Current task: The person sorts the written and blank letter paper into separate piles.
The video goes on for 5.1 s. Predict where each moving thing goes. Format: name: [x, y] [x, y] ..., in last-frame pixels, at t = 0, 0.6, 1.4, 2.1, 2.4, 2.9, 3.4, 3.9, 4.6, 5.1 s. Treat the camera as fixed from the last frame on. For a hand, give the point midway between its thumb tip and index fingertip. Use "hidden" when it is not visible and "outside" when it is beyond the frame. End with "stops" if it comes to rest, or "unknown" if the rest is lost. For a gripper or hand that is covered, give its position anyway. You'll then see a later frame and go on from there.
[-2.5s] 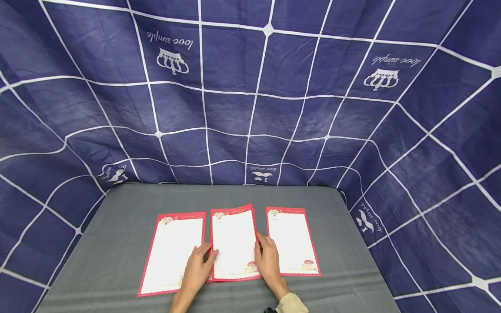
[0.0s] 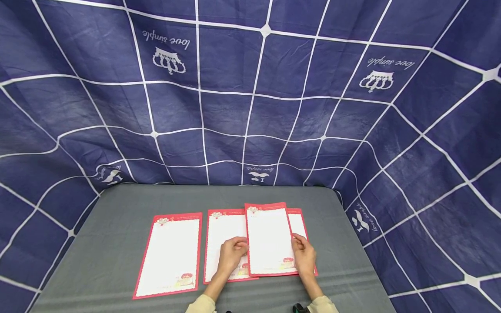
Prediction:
red-bordered letter paper: [270, 240] [280, 241] [285, 242] stops
left hand: [245, 247] [255, 248] [260, 249] [261, 249] [262, 250] [263, 250] [262, 249] [261, 246] [245, 240] [223, 242]
right hand: [291, 240] [302, 242] [307, 244] [310, 245] [310, 246] [310, 246] [310, 246] [311, 245] [295, 238] [274, 237]

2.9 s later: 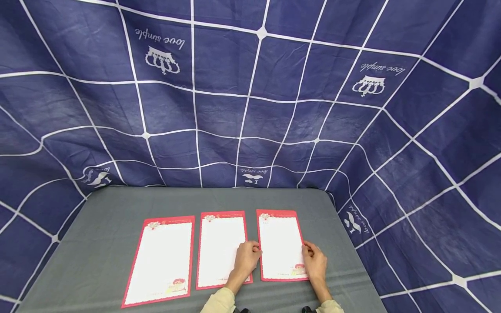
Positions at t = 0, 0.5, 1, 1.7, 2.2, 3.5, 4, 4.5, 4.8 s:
left hand: [257, 253] [256, 252] [255, 249] [239, 243] [217, 245] [199, 260] stops
right hand: [304, 248] [304, 249] [305, 247] [289, 241] [268, 239] [242, 250] stops

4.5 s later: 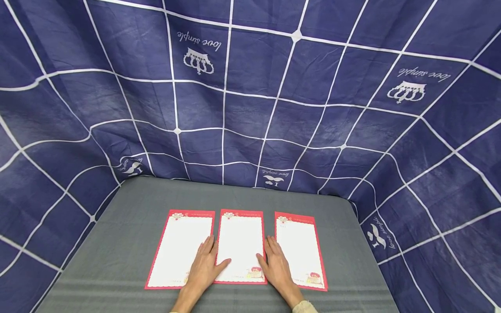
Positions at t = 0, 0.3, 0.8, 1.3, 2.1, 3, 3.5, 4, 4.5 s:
red-bordered letter paper: [240, 247] [240, 246] [242, 246] [243, 246] [242, 246] [236, 244] [235, 243] [226, 244] [211, 243]
left hand: [219, 254] [219, 255] [220, 252] [219, 250] [217, 250] [210, 248] [206, 249] [195, 250] [180, 250]
right hand: [258, 251] [258, 250] [260, 247] [261, 246] [261, 245] [256, 246] [256, 246] [248, 248] [232, 245]

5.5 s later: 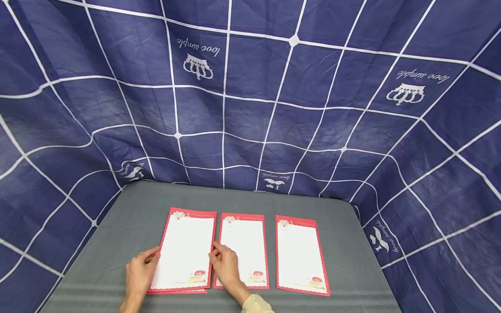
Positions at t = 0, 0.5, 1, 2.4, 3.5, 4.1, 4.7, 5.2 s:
red-bordered letter paper: [242, 250] [242, 250] [242, 250] [242, 250] [242, 250] [242, 250] [242, 250] [252, 251]
left hand: [151, 255] [148, 257] [147, 259] [201, 252] [219, 258] stops
right hand: [207, 251] [205, 253] [203, 253] [238, 244] [264, 251] stops

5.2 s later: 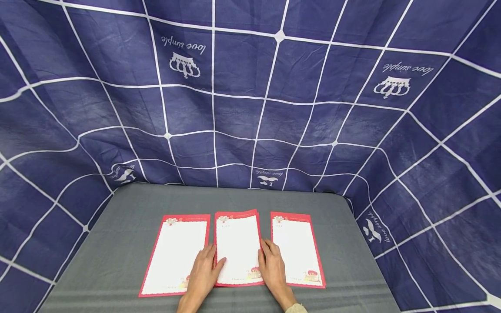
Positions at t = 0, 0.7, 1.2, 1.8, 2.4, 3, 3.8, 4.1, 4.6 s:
red-bordered letter paper: [238, 248] [240, 248] [241, 248] [249, 246] [263, 244] [280, 245] [289, 248] stops
left hand: [216, 256] [215, 253] [214, 255] [222, 251] [237, 248] [254, 247] [266, 249] stops
right hand: [257, 248] [259, 246] [261, 245] [270, 244] [286, 246] [304, 248] [313, 252] stops

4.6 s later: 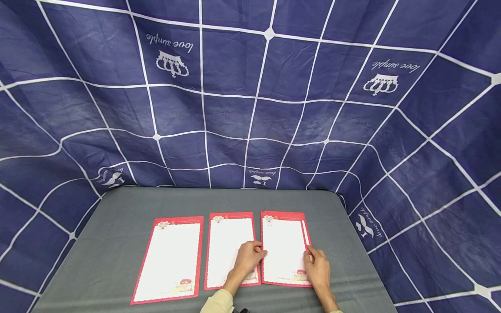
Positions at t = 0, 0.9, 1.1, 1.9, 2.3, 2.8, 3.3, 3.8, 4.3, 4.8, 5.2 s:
red-bordered letter paper: [230, 250] [230, 250] [230, 250] [230, 250] [230, 250] [230, 250] [230, 250] [230, 250] [230, 250] [218, 254] [217, 254]
left hand: [262, 252] [265, 253] [265, 253] [260, 253] [234, 251] [205, 253] [207, 261] [208, 262] [209, 262] [206, 256] [206, 255]
right hand: [307, 253] [309, 253] [310, 254] [309, 253] [297, 248] [266, 245] [252, 256] [251, 256] [250, 256] [250, 251] [251, 249]

